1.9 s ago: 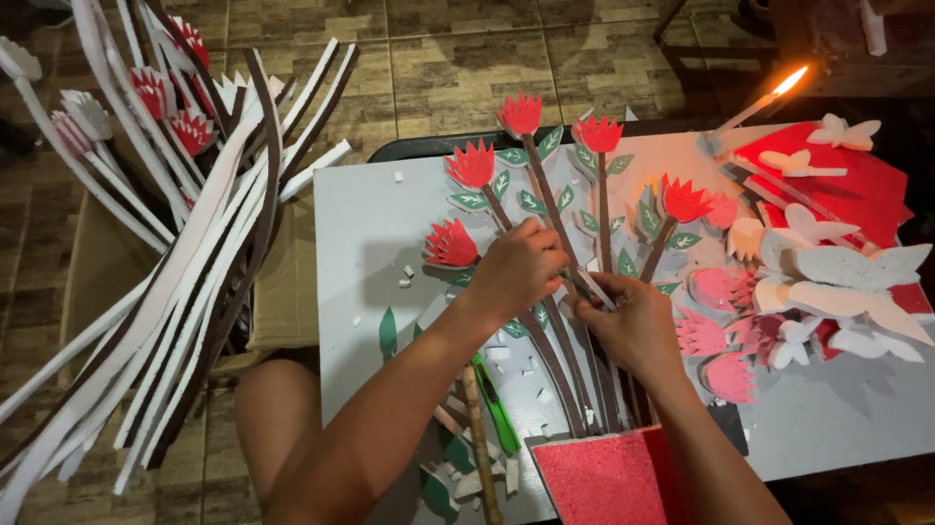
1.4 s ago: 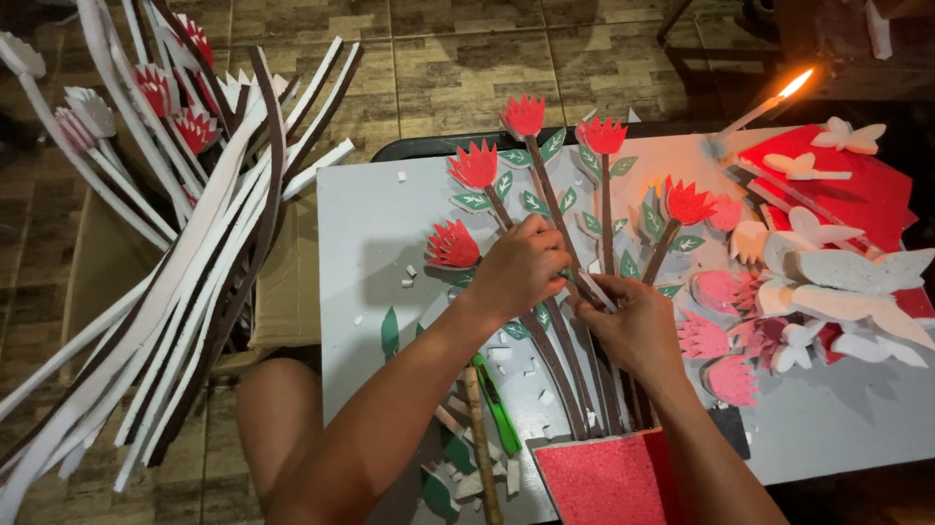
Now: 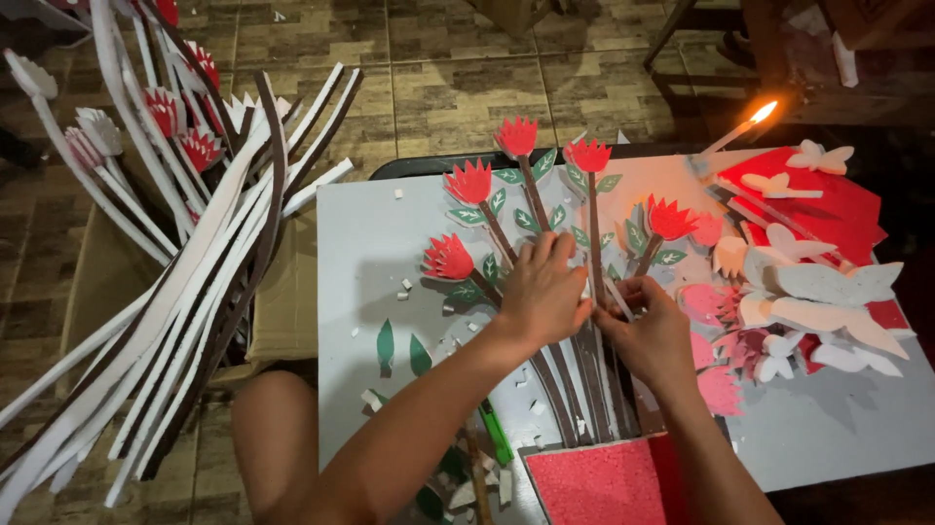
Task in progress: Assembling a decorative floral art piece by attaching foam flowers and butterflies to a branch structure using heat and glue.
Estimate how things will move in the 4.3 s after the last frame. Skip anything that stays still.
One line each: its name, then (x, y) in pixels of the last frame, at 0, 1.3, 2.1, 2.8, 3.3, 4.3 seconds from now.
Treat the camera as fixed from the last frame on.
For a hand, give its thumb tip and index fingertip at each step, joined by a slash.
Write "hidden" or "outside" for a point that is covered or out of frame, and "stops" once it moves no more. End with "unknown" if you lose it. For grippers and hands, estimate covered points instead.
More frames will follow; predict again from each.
translucent glue stick: (618, 299) (657, 267) (784, 161) (785, 128) (764, 140) (602, 252)
small green foam leaf with white veins: hidden (600, 271) (565, 229) (534, 191) (540, 202) (584, 238)
left hand: (584, 300)/(566, 293) (595, 293)/(607, 259) (551, 218)/(554, 198) (536, 200)/(538, 182) (553, 206)/(539, 198) (585, 224)/(571, 224)
right hand: (591, 311)/(615, 296) (613, 272)/(618, 259) (785, 180)/(756, 181) (798, 148)/(790, 149) (777, 151)/(776, 152) (617, 263)/(614, 258)

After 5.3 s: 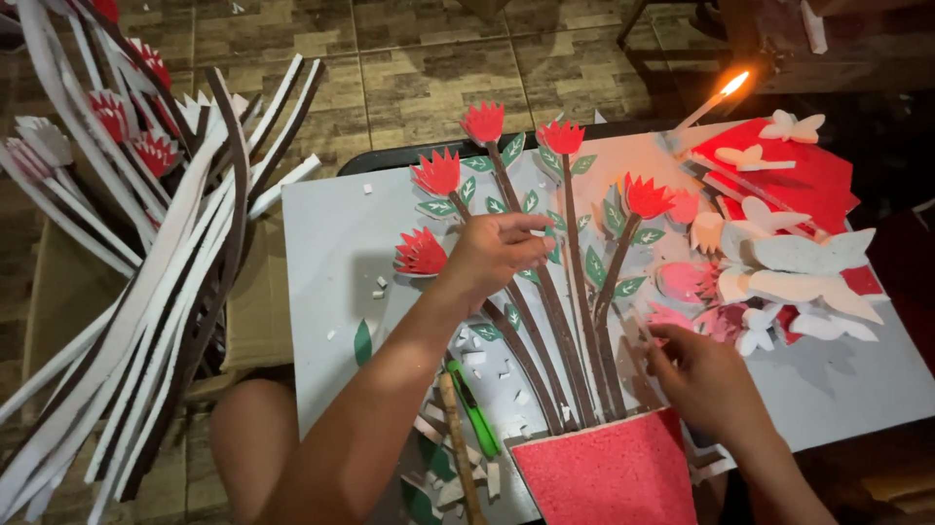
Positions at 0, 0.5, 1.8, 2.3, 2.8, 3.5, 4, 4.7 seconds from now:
translucent glue stick: (643, 330) (644, 361) stops
small green foam leaf with white veins: (554, 227) (570, 261) (567, 265) (563, 265) stops
left hand: (552, 240)/(553, 224) (570, 264)/(566, 238) (560, 329)/(537, 326) (562, 318)/(531, 320) (562, 320)/(536, 305) stops
right hand: (652, 349)/(649, 331) (616, 292)/(622, 277) (581, 263)/(561, 249) (573, 267)/(561, 251) (569, 270)/(558, 252) (566, 275)/(552, 249) (563, 278)/(549, 263) (559, 280)/(548, 262)

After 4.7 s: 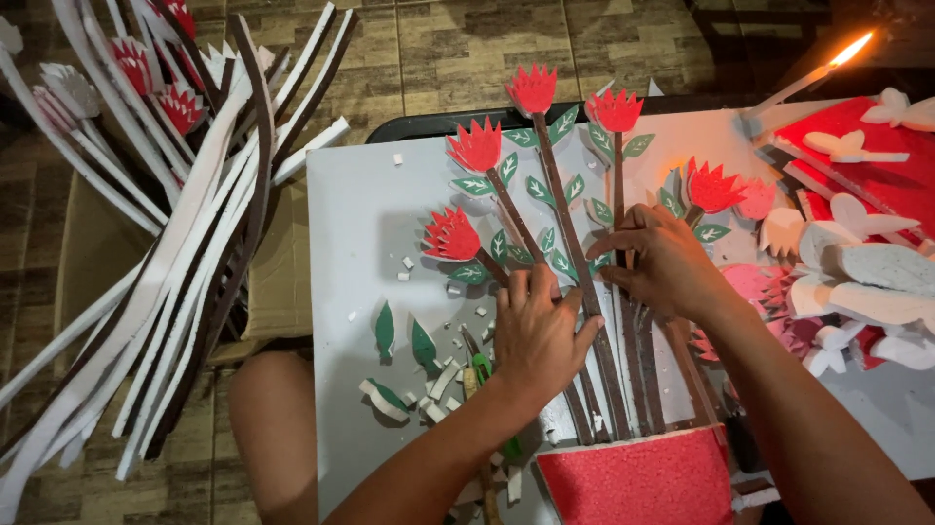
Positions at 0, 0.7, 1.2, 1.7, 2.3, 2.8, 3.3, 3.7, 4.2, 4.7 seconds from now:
translucent glue stick: (688, 372) (688, 372) (682, 364) (749, 382) (840, 421) (849, 433) stops
large white foam butterfly: (871, 305) (871, 305) (871, 305) (871, 305) (871, 305) (878, 297) outside (802, 347) (657, 318) (604, 334)
left hand: (597, 324)/(573, 301) (538, 301)/(521, 275) (421, 334)/(419, 326) (460, 332)/(461, 320) (383, 201)/(383, 198) (392, 196)/(393, 196) (385, 202)/(392, 205) (385, 206)/(394, 207) stops
right hand: (601, 275)/(590, 253) (634, 288)/(627, 233) (697, 379)/(706, 396) (744, 390)/(739, 415) (834, 438)/(851, 419) outside outside (886, 405)/(912, 390) (702, 302)/(702, 254) (591, 287)/(588, 262)

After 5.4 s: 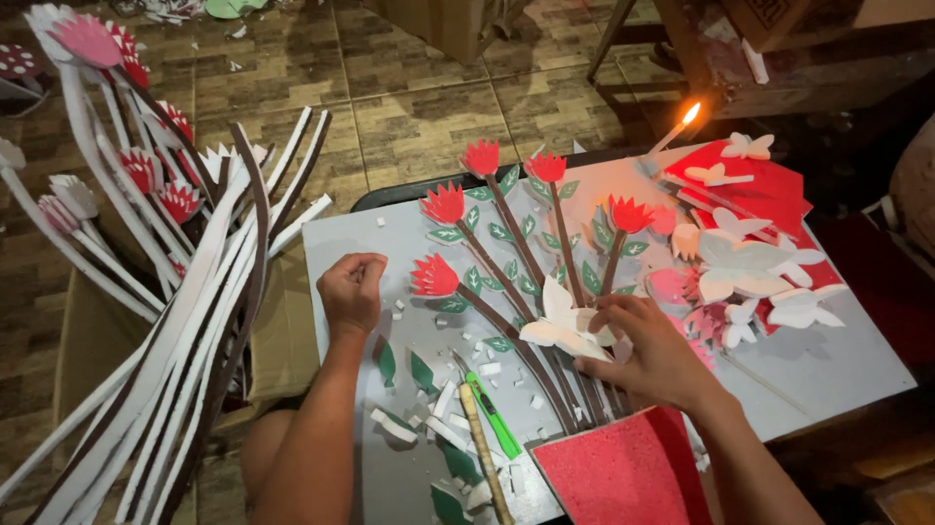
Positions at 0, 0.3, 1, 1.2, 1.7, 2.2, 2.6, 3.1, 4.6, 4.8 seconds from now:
large white foam butterfly: (570, 325) (564, 326) (552, 320) (558, 328) (564, 364) (566, 362) (567, 362) stops
small white foam butterfly: (796, 261) (796, 261) (796, 261) (796, 261) (796, 261) (796, 261) (796, 261) (796, 261) (705, 220) (627, 213)
right hand: (580, 366)/(592, 332) (579, 369)/(590, 335) (570, 365)/(580, 333) (576, 373)/(588, 338) (584, 415)/(592, 373) (581, 414)/(594, 359) (583, 421)/(600, 368) (844, 263)/(847, 258) (737, 235)/(735, 215) (651, 228)/(657, 205)

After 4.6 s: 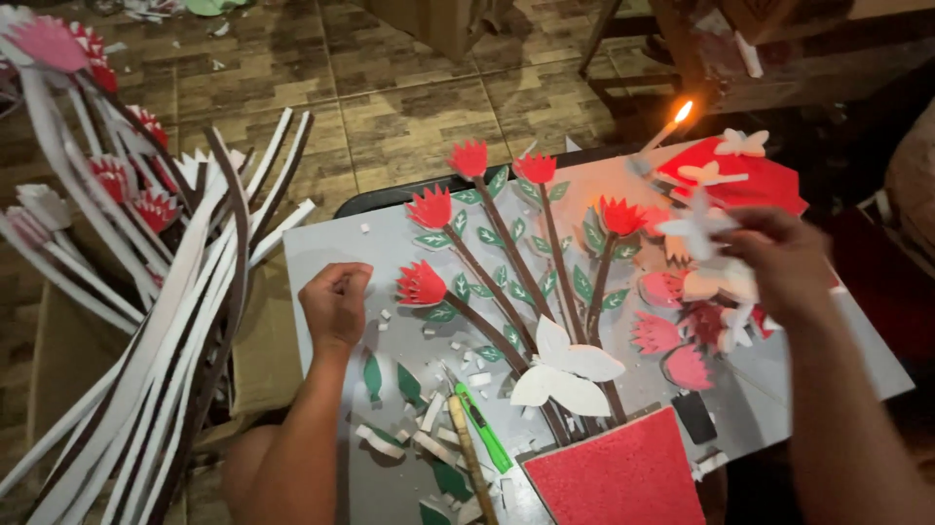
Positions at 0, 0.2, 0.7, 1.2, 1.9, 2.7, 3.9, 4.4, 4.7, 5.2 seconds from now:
small white foam butterfly: (697, 225) (617, 218) (540, 212) (514, 213) (476, 252) (479, 247) (494, 218) (482, 234) (471, 263) (470, 265)
right hand: (731, 239)/(728, 218) (642, 233)/(648, 209) (567, 219)/(568, 196) (537, 223)/(540, 207) (495, 268)/(502, 256) (495, 260)/(501, 255) (502, 234)/(511, 231) (495, 251)/(501, 249) (485, 280)/(491, 277) (483, 285)/(491, 283)

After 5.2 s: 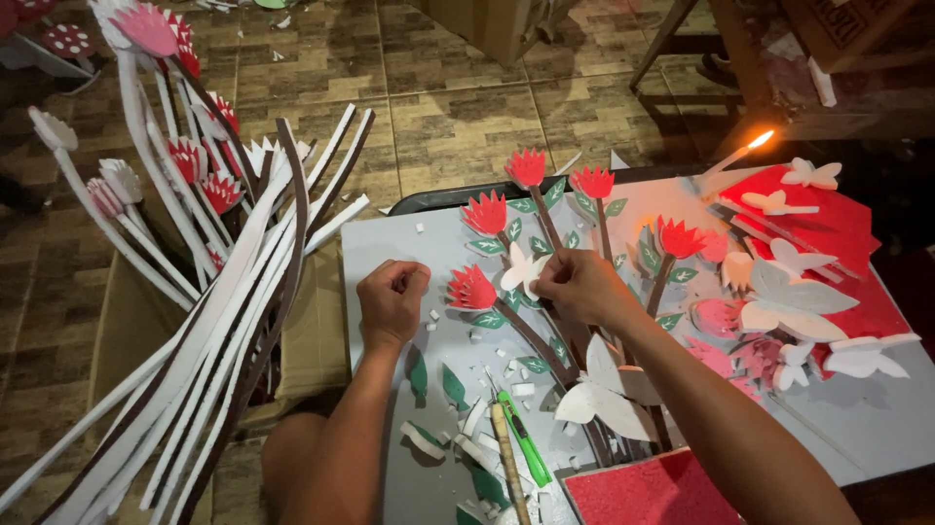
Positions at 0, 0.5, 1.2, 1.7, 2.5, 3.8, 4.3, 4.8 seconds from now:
medium white foam butterfly: (869, 356) (869, 356) (866, 349) (834, 345) (784, 335) (766, 320) (747, 342) (747, 342)
small white foam butterfly with rounded wings: (811, 174) (811, 174) (811, 174) (811, 174) (811, 174) (811, 174) (812, 172) (834, 171)
right hand: (537, 293)/(545, 292) (627, 254)/(632, 254) (879, 355)/(871, 335) (806, 348)/(798, 353) (799, 337)/(791, 318) (816, 336)/(793, 297) (821, 192)/(833, 164) (866, 204)/(859, 187)

